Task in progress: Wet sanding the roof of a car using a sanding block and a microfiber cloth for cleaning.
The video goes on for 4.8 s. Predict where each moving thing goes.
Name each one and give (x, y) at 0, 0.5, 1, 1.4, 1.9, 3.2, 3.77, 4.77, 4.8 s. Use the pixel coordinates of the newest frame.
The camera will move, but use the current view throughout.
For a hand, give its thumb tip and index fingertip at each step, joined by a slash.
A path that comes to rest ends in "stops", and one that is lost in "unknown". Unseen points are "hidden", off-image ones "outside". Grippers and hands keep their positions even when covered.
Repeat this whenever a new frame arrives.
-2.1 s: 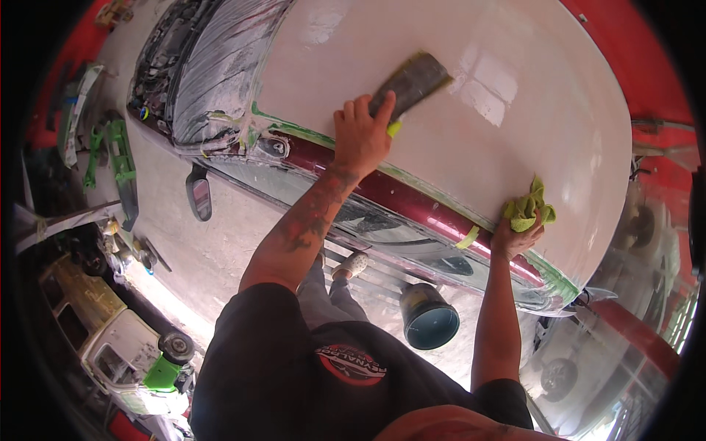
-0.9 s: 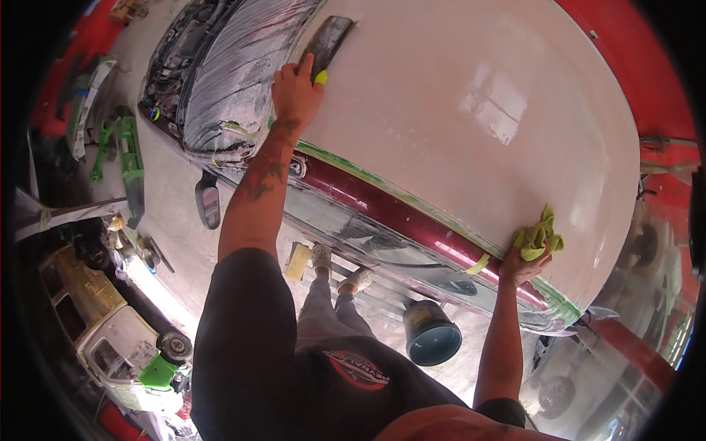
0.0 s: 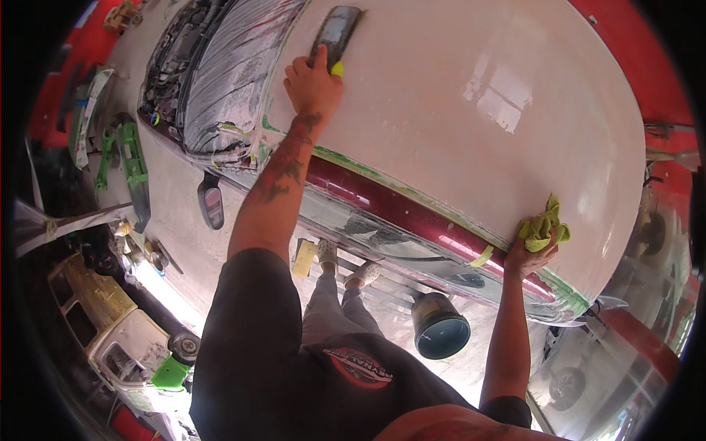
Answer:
dark sanding block wrapped in sandpaper: (331, 43) (351, 51) (330, 49) (470, 105) (524, 163) (300, 63) (302, 63) (335, 40) (334, 41)
lime green microfiber cloth: (544, 226) (543, 227) (544, 225) (544, 230) (541, 224) (543, 221) (543, 221) (538, 213) (531, 207)
left hand: (336, 82)/(331, 52) (359, 93)/(352, 63) (348, 86)/(339, 58) (438, 131)/(452, 105) (487, 175)/(510, 156) (315, 106)/(308, 76) (310, 103)/(299, 75) (338, 65)/(324, 53) (337, 66)/(325, 52)
right hand: (523, 225)/(549, 227) (521, 224)/(549, 225) (522, 223)/(550, 226) (521, 225)/(549, 228) (519, 225)/(548, 226) (521, 220)/(551, 223) (518, 220)/(548, 222) (522, 214)/(550, 201) (516, 210)/(542, 191)

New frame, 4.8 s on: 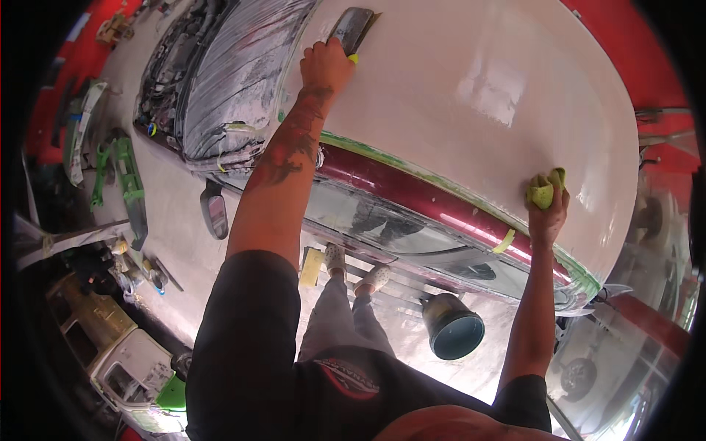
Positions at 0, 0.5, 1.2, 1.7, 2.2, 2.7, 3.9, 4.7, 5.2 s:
dark sanding block wrapped in sandpaper: (345, 36) (348, 34) (351, 36) (348, 69) (334, 46) (333, 31) outside (352, 30) (342, 23)
lime green microfiber cloth: (544, 190) (457, 97) (426, 35) (438, 66) (415, 67) (411, 69) (414, 73) stops
left hand: (349, 61)/(336, 48) (358, 61)/(347, 45) (358, 59)/(351, 49) (338, 109)/(339, 75) (324, 79)/(324, 51) (324, 62)/(327, 34) (341, 20)/outside (336, 49)/(342, 23) (331, 39)/(332, 16)
right hand: (530, 194)/(552, 173) (462, 128)/(464, 83) (424, 50)/(423, 30) (435, 81)/(445, 57) (425, 88)/(430, 67) (427, 87)/(428, 69) (420, 92)/(424, 62) (429, 93)/(432, 67) (430, 90)/(431, 71)

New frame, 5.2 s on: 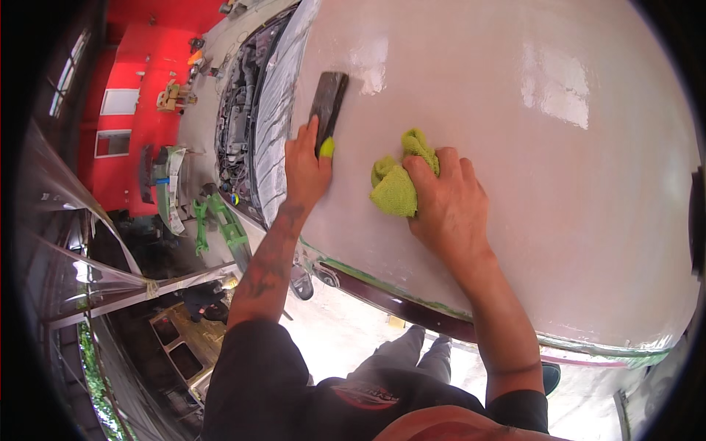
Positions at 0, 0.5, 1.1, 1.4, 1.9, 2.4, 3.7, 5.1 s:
dark sanding block wrapped in sandpaper: (324, 111) (323, 120) (342, 132) (313, 62) (305, 75) (293, 98) (355, 134) (332, 154)
lime green microfiber cloth: (399, 180) (395, 179) (391, 179) (381, 177) (381, 175) (380, 174) (386, 171) (398, 170)
left hand: (322, 137)/(311, 109) (321, 148)/(310, 119) (334, 162)/(327, 127) (316, 94)/(305, 70) (311, 104)/(300, 85) (300, 130)/(288, 108) (350, 172)/(341, 137) (332, 192)/(319, 160)

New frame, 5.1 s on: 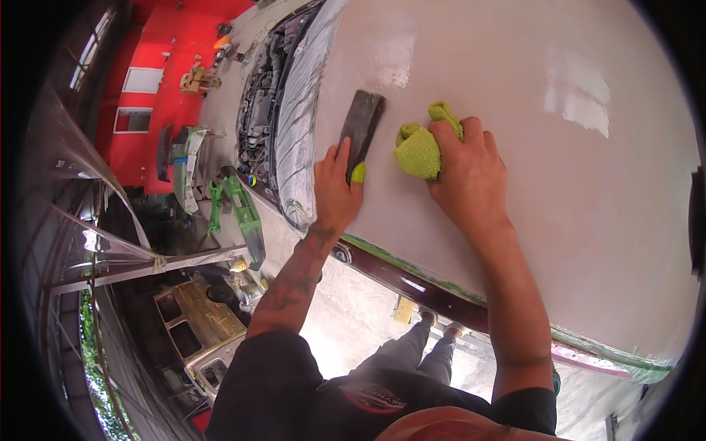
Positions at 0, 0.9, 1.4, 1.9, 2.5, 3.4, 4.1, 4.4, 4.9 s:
dark sanding block wrapped in sandpaper: (357, 132) (341, 133) (348, 113) (380, 68) (407, 96) (359, 16) (369, 58) (352, 19) (353, 25)
lime green microfiber cloth: (422, 146) (429, 142) (424, 143) (415, 147) (410, 148) (405, 156) (410, 165) stops
left hand: (354, 170)/(344, 136) (345, 170)/(331, 142) (355, 152)/(340, 123) (377, 112)/(367, 80) (389, 125)/(389, 89) (355, 44)/(347, 23) (356, 83)/(350, 55) (347, 43)/(338, 25) (348, 52)/(340, 31)
right hand: (443, 166)/(438, 140) (445, 160)/(441, 131) (443, 164)/(437, 133) (438, 169)/(433, 143) (434, 166)/(429, 148) (426, 178)/(419, 156) (430, 185)/(422, 159) (430, 182)/(422, 156) (435, 182)/(427, 156)

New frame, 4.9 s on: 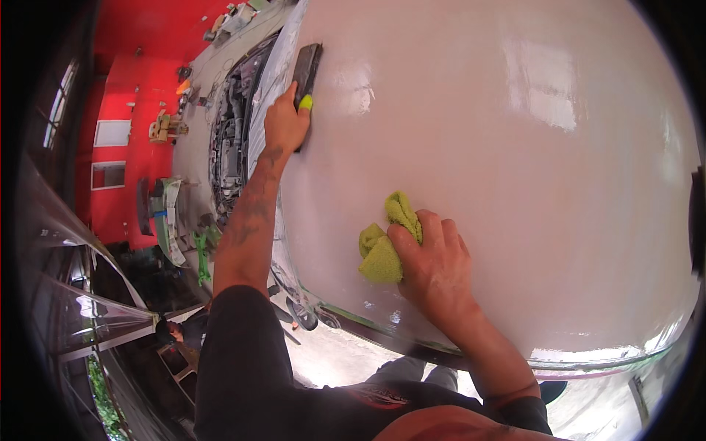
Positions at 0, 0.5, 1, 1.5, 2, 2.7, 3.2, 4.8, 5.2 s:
dark sanding block wrapped in sandpaper: (304, 78) (303, 90) (304, 98) (305, 110) (307, 122) (354, 209) (344, 213) (295, 182) (284, 159)
lime green microfiber cloth: (385, 244) (385, 243) (389, 244) (386, 244) (391, 237) (413, 211) (417, 209) (396, 220) (393, 220)
left hand: (304, 110)/(292, 87) (303, 122)/(293, 96) (303, 129)/(292, 104) (303, 145)/(292, 118) (313, 161)/(299, 132) (350, 242)/(335, 212) (343, 244)/(324, 218) (307, 217)/(288, 193) (303, 195)/(283, 171)
right hand: (408, 255)/(396, 234) (409, 257)/(397, 235) (413, 256)/(400, 235) (413, 254)/(398, 234) (416, 247)/(402, 229) (423, 227)/(408, 198) (425, 225)/(411, 191) (411, 234)/(402, 209) (413, 235)/(403, 209)

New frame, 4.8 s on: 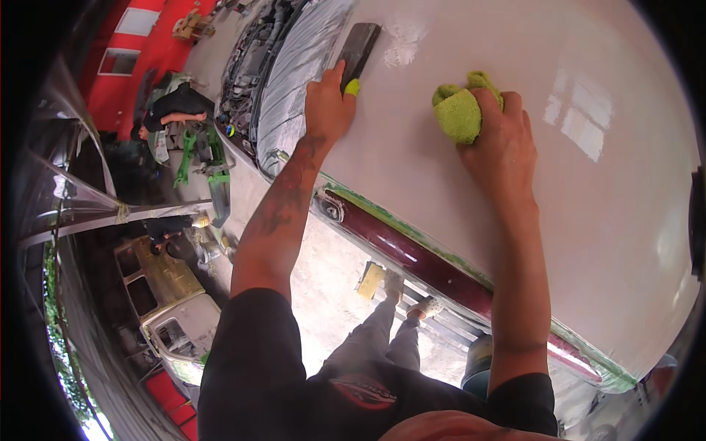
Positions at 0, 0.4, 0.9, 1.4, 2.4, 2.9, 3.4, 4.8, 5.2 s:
dark sanding block wrapped in sandpaper: (352, 60) (349, 36) (357, 26) (366, 30) outside outside outside (408, 69) (414, 96)
lime green microfiber cloth: (461, 109) (458, 109) (466, 109) (463, 112) (441, 118) (436, 118) (437, 121) (450, 110) (554, 171)
left hand: (348, 97)/(338, 69) (353, 76)/(341, 48) (359, 61)/(348, 39) (362, 60)/(354, 36) (363, 19)/(354, 1) outside outside (395, 110)/(395, 70) (407, 145)/(408, 105)
right hand: (468, 131)/(473, 99) (470, 133)/(474, 100) (472, 136)/(472, 98) (470, 134)/(473, 98) (467, 139)/(463, 113) (461, 142)/(458, 115) (460, 144)/(457, 116) (465, 128)/(469, 104) (542, 186)/(564, 163)

